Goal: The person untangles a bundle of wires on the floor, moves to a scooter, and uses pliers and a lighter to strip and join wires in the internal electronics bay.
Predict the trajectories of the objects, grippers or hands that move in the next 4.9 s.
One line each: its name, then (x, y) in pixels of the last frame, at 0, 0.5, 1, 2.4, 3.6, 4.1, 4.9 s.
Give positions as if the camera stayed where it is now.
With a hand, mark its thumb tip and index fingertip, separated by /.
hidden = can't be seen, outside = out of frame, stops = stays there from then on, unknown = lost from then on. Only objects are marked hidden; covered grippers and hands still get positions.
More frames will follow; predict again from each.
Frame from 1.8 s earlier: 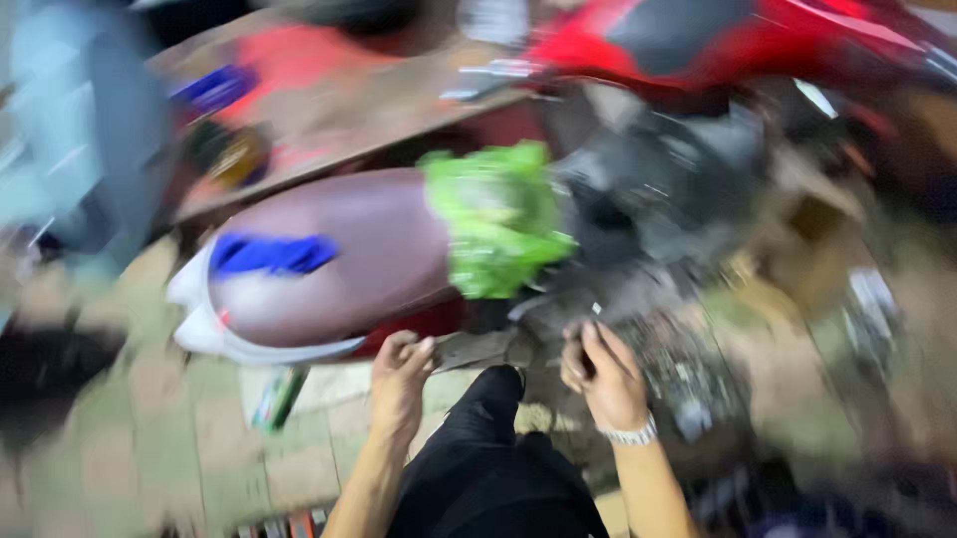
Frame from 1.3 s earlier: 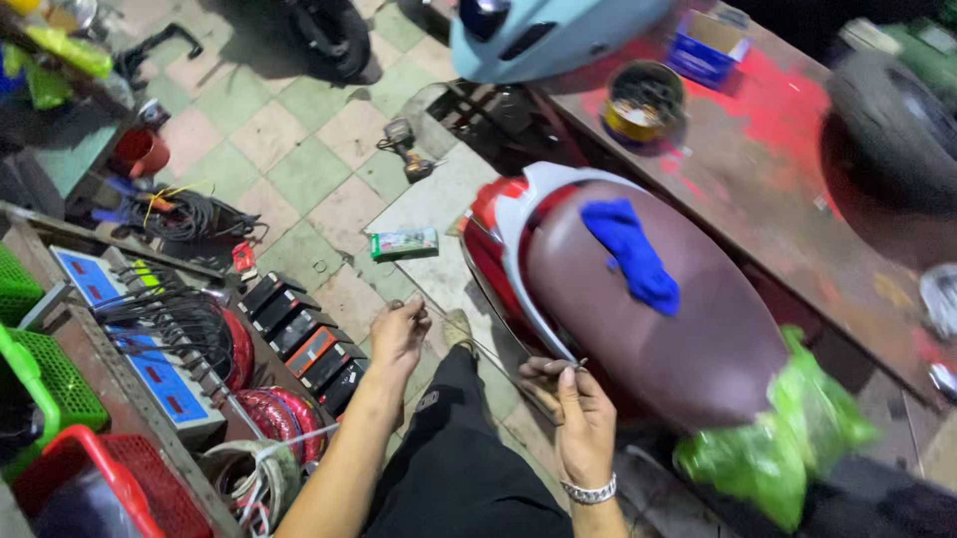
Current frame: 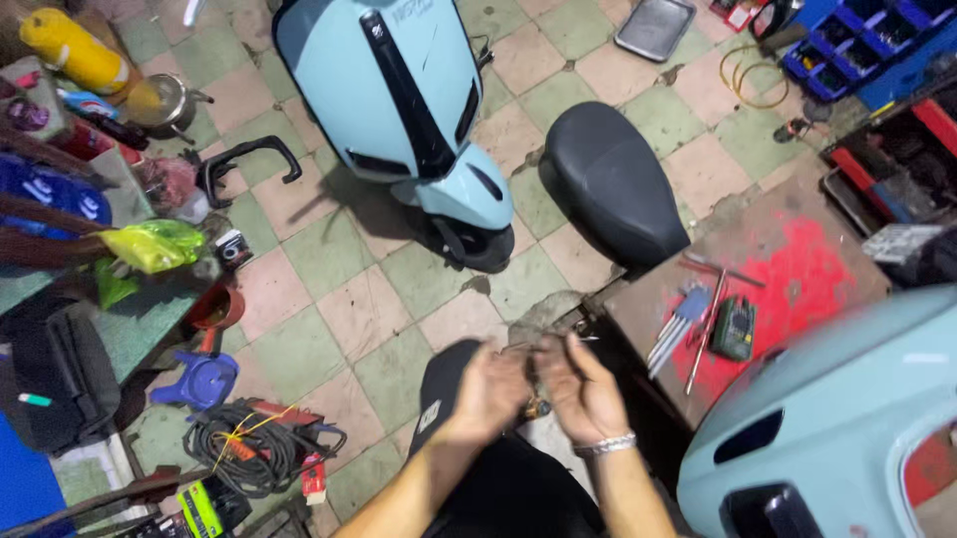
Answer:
short thin red wire: hidden (588, 93) outside hidden hidden hidden hidden
left hand: (492, 337)/(524, 342) (560, 48)/(568, 53) outside outside outside outside outside
right hand: (583, 335)/(563, 331) (623, 112)/(615, 113) outside outside outside outside outside

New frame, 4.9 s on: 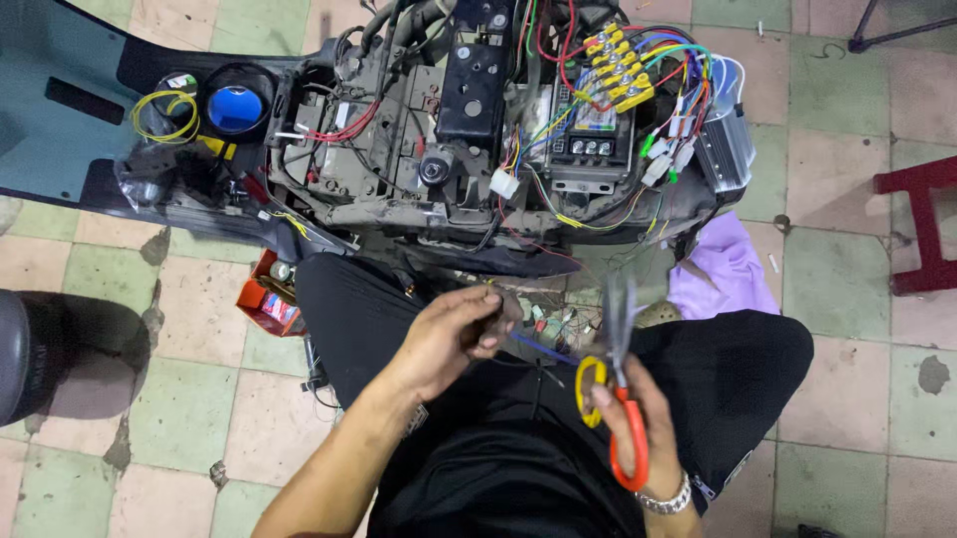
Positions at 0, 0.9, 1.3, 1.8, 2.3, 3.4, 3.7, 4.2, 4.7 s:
scissors with orange and yellow handles: (618, 377) (574, 363) (552, 382) (599, 398) (541, 370) (547, 374) (551, 374) (547, 391) (596, 387)
left hand: (489, 299)/(508, 313) (495, 317)/(502, 331) (461, 278)/(488, 282) (492, 286)/(495, 271) (500, 334)/(504, 318) (498, 341)/(501, 328) (485, 357)/(512, 348) (533, 377)/(515, 358) (468, 363)/(499, 359)
right hand: (599, 390)/(597, 353) (555, 370)/(547, 366) (536, 410)/(554, 366) (566, 419)/(587, 367) (515, 389)/(543, 337) (523, 383)/(549, 342) (521, 391)/(545, 342) (516, 400)/(526, 371) (530, 409)/(546, 365)

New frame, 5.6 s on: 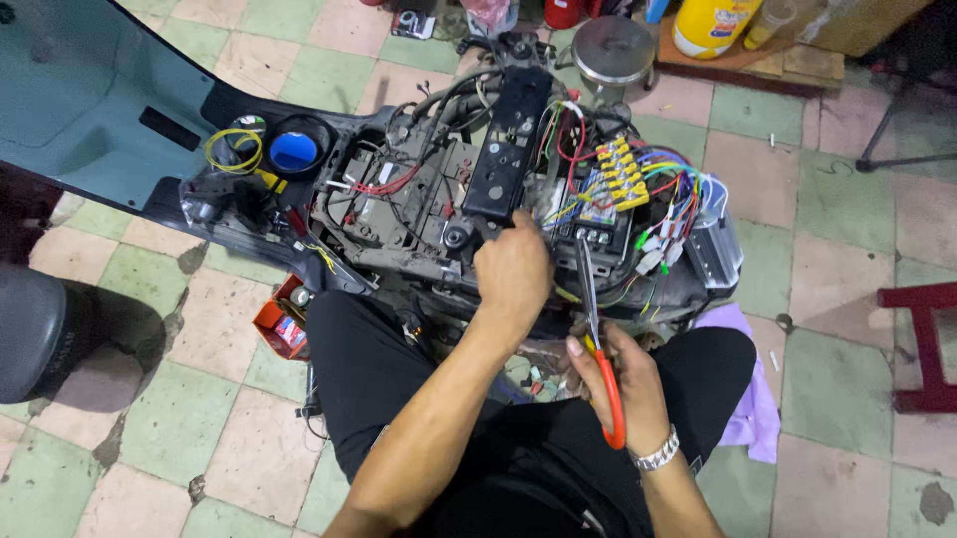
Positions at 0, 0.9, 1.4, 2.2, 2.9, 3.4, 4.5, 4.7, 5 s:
scissors with orange and yellow handles: (595, 338) (559, 174) (573, 133) (571, 127) (619, 257) (622, 252) (619, 249) (621, 246) (612, 267)
short thin red wire: (493, 466) (524, 333) (520, 318) hidden hidden hidden hidden hidden hidden
white connector with coloured wires: hidden hidden (532, 248) (538, 250) (521, 233) (527, 219) stops
left hand: (531, 239)/(524, 236) (534, 214)/(528, 215) (526, 219)/(517, 231) (533, 228)/(523, 241) (524, 232)/(516, 225) (528, 224)/(520, 220) stops
right hand: (572, 344)/(575, 339) (536, 185)/(570, 162) (549, 160)/(570, 143) (544, 162)/(560, 145) (607, 256)/(599, 288) (602, 269)/(603, 262) (603, 260)/(611, 275) (599, 258)/(614, 276) (583, 283)/(595, 290)

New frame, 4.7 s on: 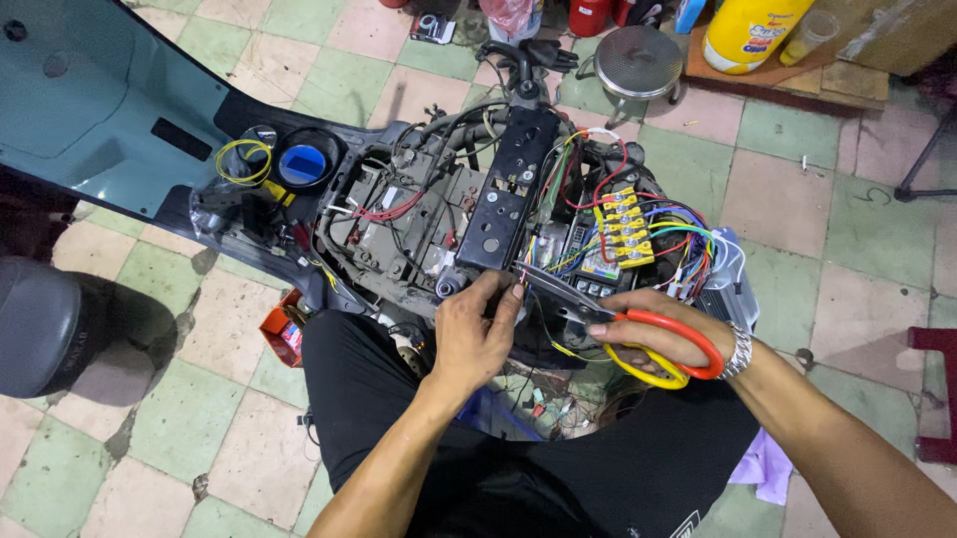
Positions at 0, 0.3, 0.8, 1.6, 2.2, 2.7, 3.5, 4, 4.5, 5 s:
scissors with orange and yellow handles: (618, 318) (607, 339) (590, 292) (609, 280) (585, 223) (591, 217) (583, 216) (577, 218) (578, 215) (613, 199)
white connector with coloured wires: (520, 287) (524, 289) (535, 294) (549, 273) (545, 268) (542, 265) (544, 270) (545, 271) (537, 275) (527, 288)
left hand: (519, 286)/(515, 284) (517, 289)/(515, 288) (519, 294)/(515, 284) (542, 272)/(540, 273) (540, 271)/(535, 267) (540, 270)/(536, 270) (540, 271)/(538, 269) (539, 274)/(538, 267) (530, 288)/(515, 285) (524, 300)/(514, 291)
right hand: (592, 331)/(609, 347) (574, 356)/(588, 359) (545, 301)/(565, 286) (578, 275)/(602, 259) (558, 249)/(576, 220) (558, 250)/(575, 228) (554, 255)/(567, 233) (554, 257)/(564, 228) (560, 261)/(571, 232) (571, 227)/(597, 202)

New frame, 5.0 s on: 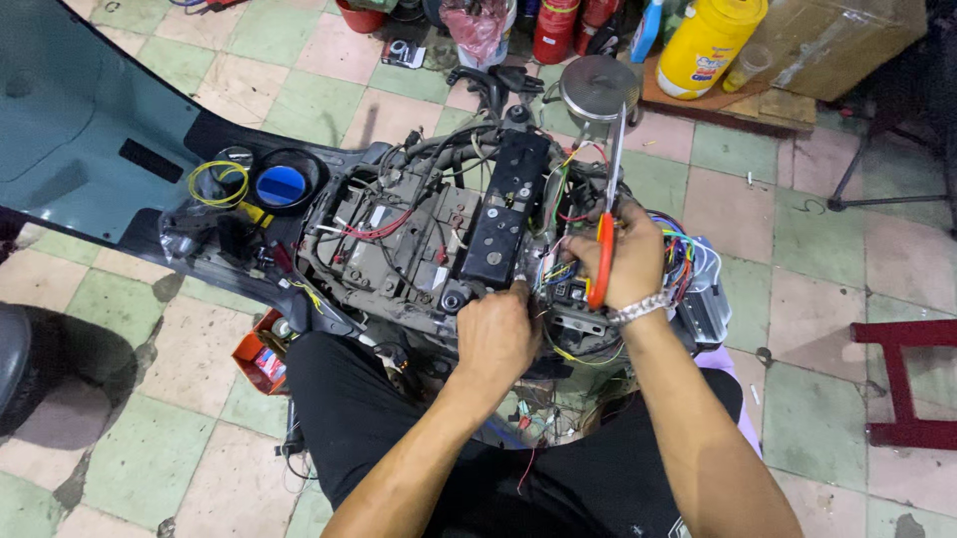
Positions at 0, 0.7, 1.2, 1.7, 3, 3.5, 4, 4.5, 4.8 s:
scissors with orange and yellow handles: (609, 212) (608, 226) (612, 218) (622, 214) (598, 280) (595, 278) (604, 262) (590, 275) (591, 281)
short thin red wire: (531, 460) (573, 441) (548, 409) (540, 405) (548, 383) (551, 383) (528, 379) (543, 379) (541, 380)
white connector with coloured wires: (534, 297) (520, 315) (509, 309) (509, 308) (519, 293) (520, 294) (498, 281) (509, 287) (514, 288)
left hand: (533, 309)/(522, 300) (493, 222)/(501, 205) (552, 250)/(559, 233) (556, 247)/(559, 230) (573, 225)/(573, 212) (575, 223)/(570, 207) (558, 208)/(562, 208) (564, 206)/(555, 214) (581, 223)/(556, 218)
right hand: (571, 238)/(593, 215) (571, 258)/(584, 234) (570, 246)/(585, 224) (579, 229)/(600, 208) (578, 276)/(607, 274) (582, 271)/(604, 269) (587, 266)/(587, 287) (571, 266)/(593, 272) (575, 270)/(589, 279)

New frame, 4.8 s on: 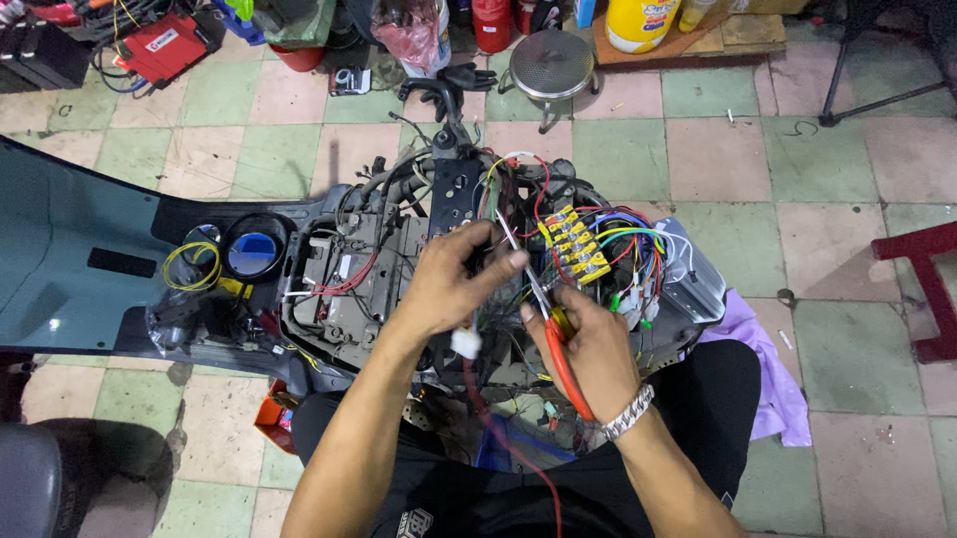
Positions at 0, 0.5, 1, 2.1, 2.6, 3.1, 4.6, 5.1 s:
scissors with orange and yellow handles: (547, 314) (563, 303) (572, 322) (550, 314) (544, 315) (544, 313) (550, 308) (551, 308)
short thin red wire: (508, 444) (531, 443) (552, 443) (540, 430) (541, 428) (537, 426) (520, 434) (527, 427)
white connector with coloured wires: (467, 342) (473, 337) (488, 334) (472, 336) stops
left hand: (520, 258)/(496, 255) (512, 252)/(477, 254) (493, 246)/(492, 240) (505, 249)/(504, 240) (503, 262)/(500, 244) (503, 263)/(499, 244) (511, 254)/(504, 247) (511, 254)/(505, 245)
right hand: (525, 309)/(547, 309) (537, 308)/(558, 307) (544, 330)/(557, 330) (526, 321)/(537, 334) (519, 315)/(537, 335) (518, 313)/(540, 332) (521, 310)/(544, 326) (523, 311)/(542, 320)

